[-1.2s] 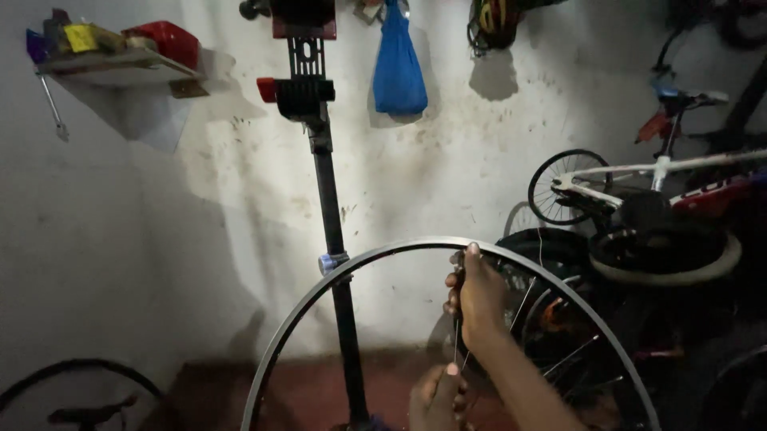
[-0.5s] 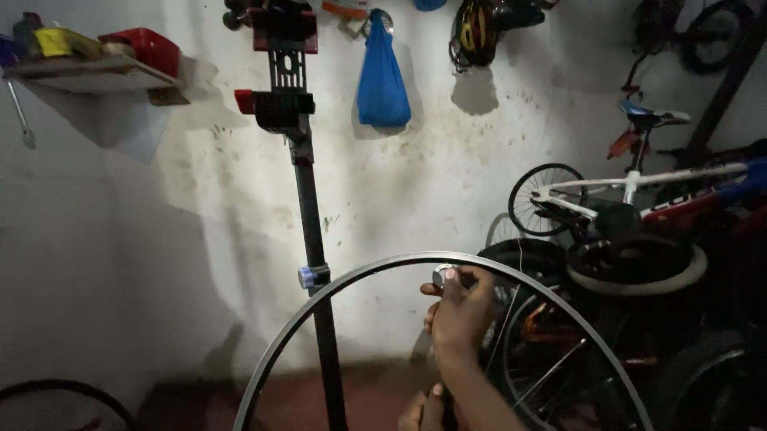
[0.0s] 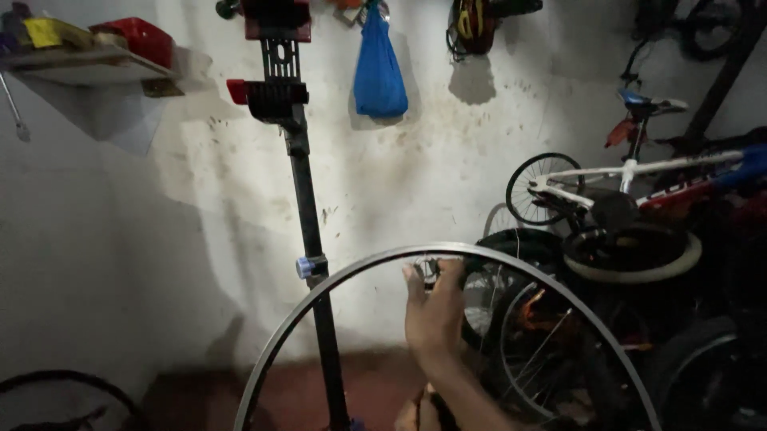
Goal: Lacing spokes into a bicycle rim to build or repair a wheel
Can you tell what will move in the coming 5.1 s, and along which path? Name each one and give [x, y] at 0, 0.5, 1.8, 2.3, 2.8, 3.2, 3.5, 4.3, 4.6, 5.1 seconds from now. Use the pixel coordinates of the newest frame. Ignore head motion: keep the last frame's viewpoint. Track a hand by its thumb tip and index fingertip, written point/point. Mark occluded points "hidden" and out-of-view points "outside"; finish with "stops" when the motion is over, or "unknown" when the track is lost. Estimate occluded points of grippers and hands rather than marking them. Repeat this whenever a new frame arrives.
silver bicycle rim with spokes: [417, 249] [409, 243] [412, 243] [407, 243] [413, 244] [411, 245] [408, 245] [410, 244] [410, 244] [401, 240]
round metal spoke wrench: [428, 269] [413, 264] [416, 265] [417, 263] [415, 266] [411, 267] [410, 264] [409, 268] [407, 275] [437, 227]
left hand: [431, 376]/[424, 387] [419, 372]/[419, 414] [422, 372]/[425, 406] [423, 371]/[420, 410] [425, 374]/[425, 407] [421, 373]/[424, 407] [423, 370]/[418, 409] [422, 371]/[412, 408] [422, 369]/[436, 385] [405, 298]/[425, 301]
right hand: [414, 264]/[433, 265] [423, 256]/[413, 261] [397, 262]/[406, 272] [432, 256]/[415, 274] [394, 270]/[419, 261] [418, 261]/[417, 267] [428, 248]/[401, 271] [421, 261]/[414, 266] [413, 271]/[413, 271] [441, 223]/[450, 225]

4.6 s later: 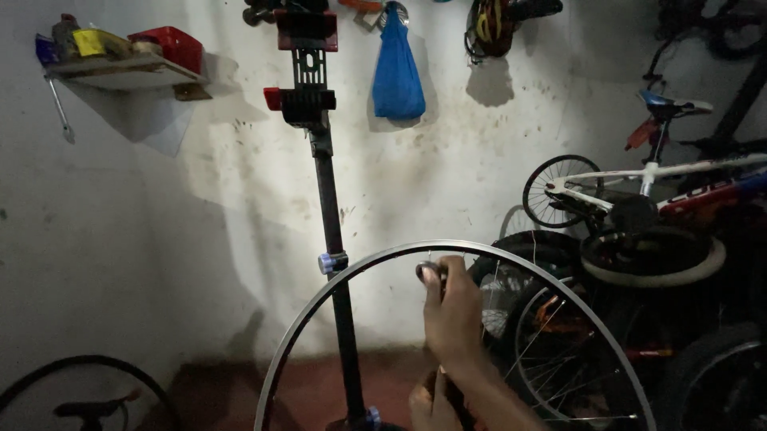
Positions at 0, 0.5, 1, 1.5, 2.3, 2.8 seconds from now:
silver bicycle rim with spokes: [429, 245] [422, 241] stops
round metal spoke wrench: [428, 273] [456, 229] stops
left hand: [440, 365]/[453, 381] [426, 295]/[445, 298] [429, 250]/[435, 251] [432, 248]/[439, 251] [429, 247]/[436, 249] [440, 248]/[429, 251]
right hand: [434, 269]/[434, 269] [460, 225]/[469, 227] [457, 221]/[468, 222] [460, 219]/[471, 223] stops

